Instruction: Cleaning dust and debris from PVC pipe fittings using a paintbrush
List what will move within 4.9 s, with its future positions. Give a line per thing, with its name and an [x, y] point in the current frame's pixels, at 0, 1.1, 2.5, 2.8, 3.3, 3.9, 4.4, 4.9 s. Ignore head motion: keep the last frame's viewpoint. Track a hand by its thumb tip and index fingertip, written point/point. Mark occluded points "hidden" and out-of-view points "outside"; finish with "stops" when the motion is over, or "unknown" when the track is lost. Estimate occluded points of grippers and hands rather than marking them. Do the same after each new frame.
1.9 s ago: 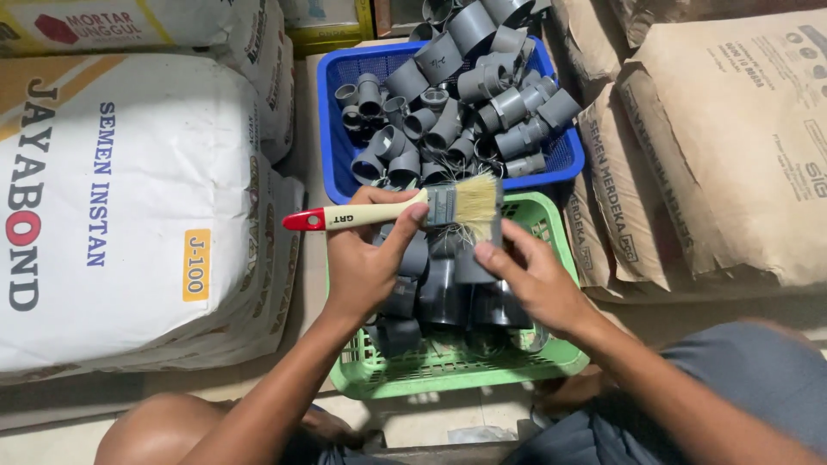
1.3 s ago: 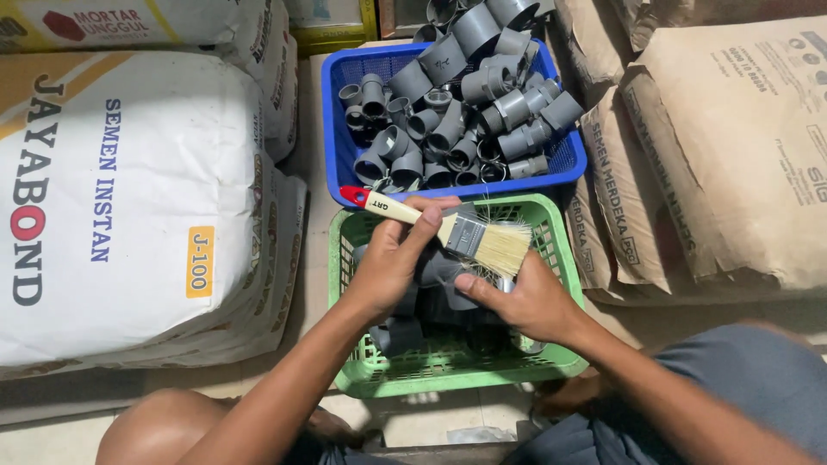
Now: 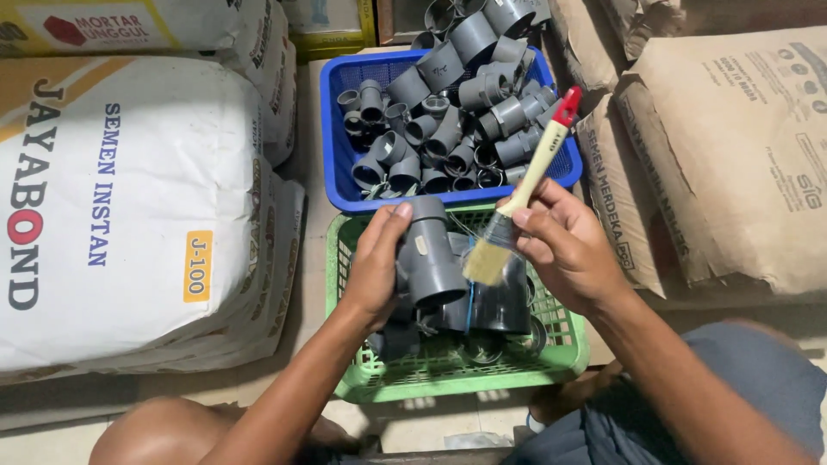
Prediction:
paintbrush with red-tipped cream handle: [523, 191] [522, 219] [524, 229] [545, 228] [516, 221] [508, 235] [519, 234] [485, 226]
gray PVC tee fitting bundle with sticker: [428, 253] [415, 261] [420, 252] [398, 232] [392, 225] [403, 229] stops
left hand: [406, 205]/[418, 222] [383, 229]/[401, 231] [389, 225]/[395, 225] [360, 219]/[391, 219] [373, 219]/[406, 220] [390, 225]/[417, 229] [390, 216]/[415, 223] [392, 217]/[412, 224]
right hand: [520, 212]/[514, 192] [508, 231]/[499, 212] [501, 233]/[488, 230] [535, 225]/[515, 221] [516, 214]/[495, 211] [489, 239]/[484, 229] [506, 226]/[502, 224] [504, 231]/[486, 211]

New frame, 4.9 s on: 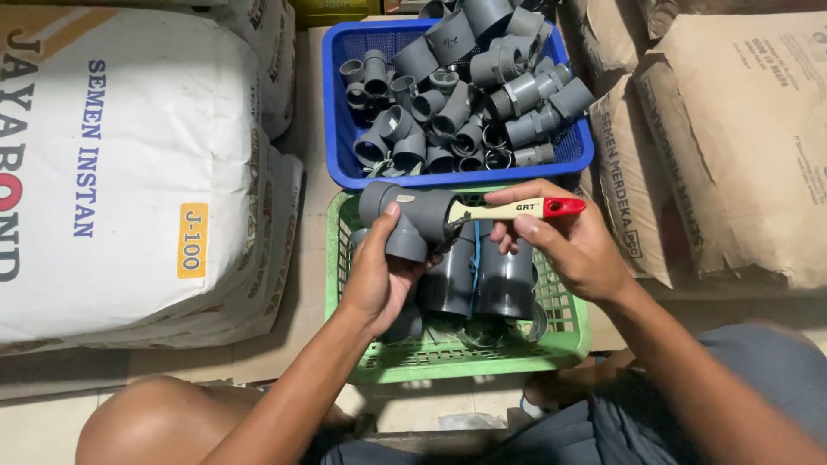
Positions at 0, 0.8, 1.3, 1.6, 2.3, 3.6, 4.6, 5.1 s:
paintbrush with red-tipped cream handle: [494, 212] [488, 235] [510, 241] [497, 227] [591, 170] [557, 195] [569, 184] [547, 224]
gray PVC tee fitting bundle with sticker: [408, 217] [397, 207] [437, 226] [396, 205] [424, 211] [417, 210] [434, 225] [438, 235]
left hand: [393, 200]/[414, 208] [381, 204]/[391, 206] [429, 225]/[425, 218] [383, 199]/[394, 199] [426, 226]/[412, 206] [436, 233]/[411, 200] [452, 250]/[435, 201] [443, 264]/[435, 209]
right hand: [515, 218]/[495, 197] [505, 248]/[482, 245] [502, 249]/[487, 245] [510, 242]/[492, 238] [633, 168]/[616, 153] [611, 184]/[591, 177] [627, 184]/[601, 169] [580, 215]/[561, 217]

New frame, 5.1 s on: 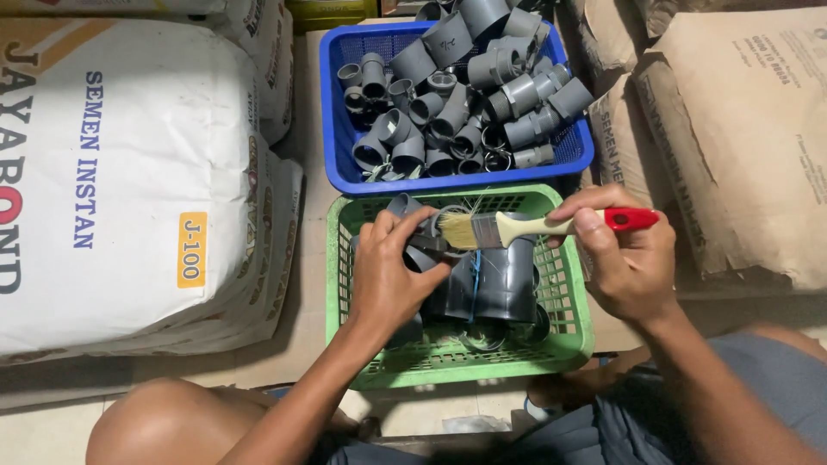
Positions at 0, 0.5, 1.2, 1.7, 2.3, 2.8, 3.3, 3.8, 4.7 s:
paintbrush with red-tipped cream handle: [545, 226] [544, 227] [541, 233] [520, 235] [586, 194] [522, 207] [528, 218] [529, 211] [533, 210]
gray PVC tee fitting bundle with sticker: [437, 238] [437, 242] [440, 244] [443, 248] [442, 236] [427, 230] [410, 248] [411, 248] [426, 230]
left hand: [442, 267]/[434, 212] [447, 268]/[440, 214] [444, 271]/[443, 214] [440, 275]/[441, 222] [452, 263]/[436, 212] [402, 218]/[419, 205] [378, 202]/[421, 214] [381, 204]/[416, 211] [409, 205]/[421, 210]
right hand: [578, 217]/[559, 219] [576, 216]/[548, 218] [574, 218]/[549, 227] [547, 214]/[519, 226] [636, 179]/[611, 182] [559, 221]/[532, 208] [569, 190]/[541, 202] [587, 179]/[554, 185] [574, 196]/[545, 202]

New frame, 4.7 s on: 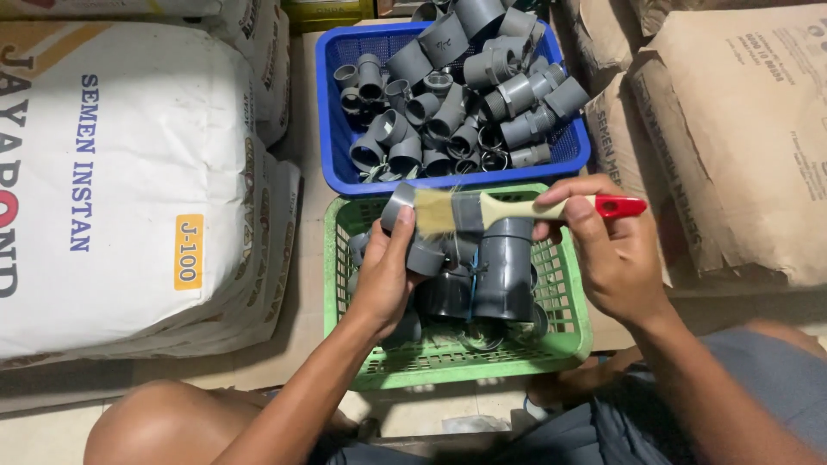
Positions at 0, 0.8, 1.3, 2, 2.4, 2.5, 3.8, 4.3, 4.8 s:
paintbrush with red-tipped cream handle: [530, 209] [512, 219] [523, 209] [531, 193] [539, 204] [542, 189] [542, 221] [552, 203] [540, 227]
gray PVC tee fitting bundle with sticker: [424, 230] [414, 242] [408, 244] [419, 249] [415, 248] [421, 248] [427, 243] [432, 248] [433, 257]
left hand: [407, 205]/[419, 210] [366, 209]/[408, 205] [359, 206]/[410, 205] [374, 208]/[417, 218] [369, 207]/[415, 213] [378, 206]/[422, 213] [401, 218]/[428, 224] [399, 219]/[427, 231] [395, 218]/[436, 212]
right hand: [571, 195]/[543, 201] [552, 195]/[524, 204] [580, 174]/[548, 182] [595, 167]/[559, 171] [604, 166]/[565, 178] [608, 165]/[568, 169] [596, 191]/[561, 205] [607, 177]/[577, 189] [578, 185]/[545, 207]

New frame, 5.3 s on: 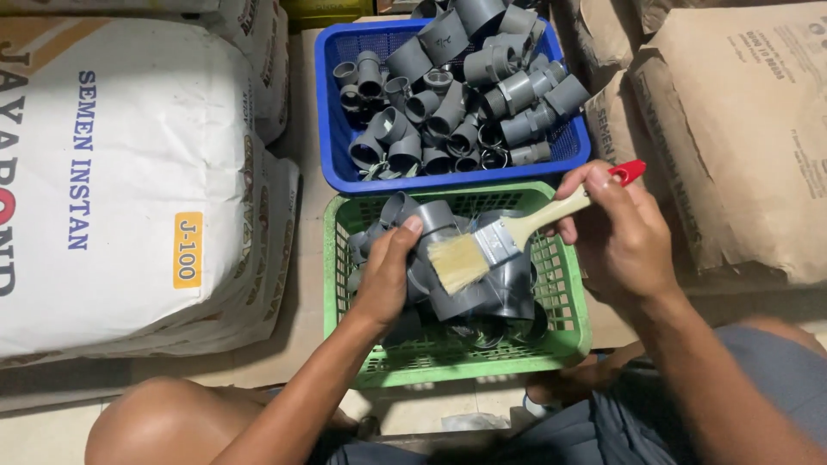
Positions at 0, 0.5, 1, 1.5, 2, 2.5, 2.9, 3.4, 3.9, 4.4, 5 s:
paintbrush with red-tipped cream handle: [539, 218] [550, 210] [544, 222] [544, 212] [555, 218] [547, 235] [547, 214] [557, 192] [535, 235] [484, 233] [415, 200]
gray PVC tee fitting bundle with sticker: [448, 261] [437, 261] [411, 252] [421, 256] [439, 256] [445, 252] [450, 255] [440, 260] [436, 261] [465, 303] [455, 253]
left hand: [410, 226]/[432, 245] [400, 225]/[432, 231] [366, 208]/[423, 199] [381, 211]/[442, 213] [403, 219]/[433, 224] [436, 229]/[441, 227] [418, 218]/[446, 225] [400, 217]/[432, 226] [400, 213]/[449, 217] [459, 256]/[483, 267] [413, 214]/[437, 213]
right hand: [597, 175]/[563, 194] [608, 166]/[576, 186] [587, 176]/[563, 200] [596, 170]/[567, 188] [613, 168]/[584, 188] [586, 198]/[559, 215] [604, 185]/[568, 194] [625, 164]/[586, 172] [556, 197]/[537, 222] [492, 232]/[470, 219] [464, 278]/[464, 237]

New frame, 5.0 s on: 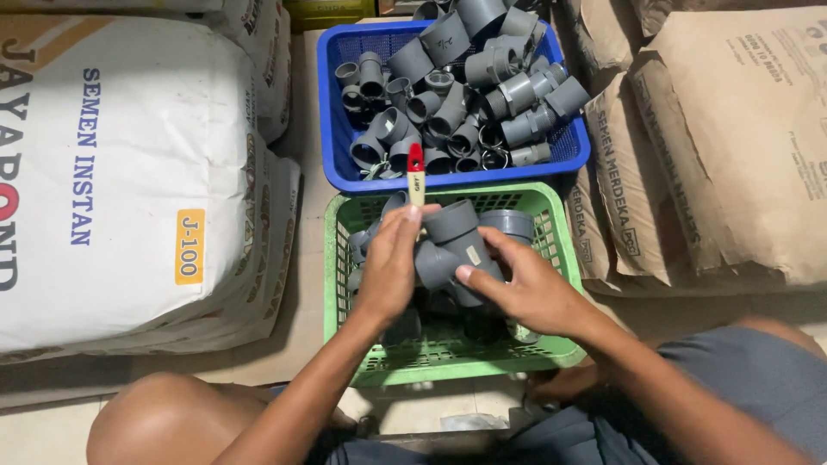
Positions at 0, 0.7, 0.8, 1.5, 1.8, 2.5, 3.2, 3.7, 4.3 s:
paintbrush with red-tipped cream handle: [417, 200] [367, 199] [372, 201] [397, 215] [376, 205] [391, 224] [383, 216] [366, 204] [393, 213]
gray PVC tee fitting bundle with sticker: [456, 253] [481, 231] [484, 227] [478, 234] [499, 210] [493, 216] [496, 215] [482, 232] [475, 231]
left hand: [415, 214]/[438, 213] [372, 191]/[353, 181] [376, 197]/[366, 190] [411, 212]/[416, 203] [397, 205]/[400, 189] [418, 223]/[426, 208] [411, 211]/[415, 197] [393, 202]/[393, 189] [424, 223]/[417, 212]
right hand: [465, 278]/[465, 237] [493, 250]/[491, 216] [487, 245]/[488, 205] [481, 252]/[480, 213] [499, 222]/[496, 195] [496, 226]/[493, 204] [494, 223]/[492, 202] [472, 253]/[477, 207] [488, 258]/[478, 206]

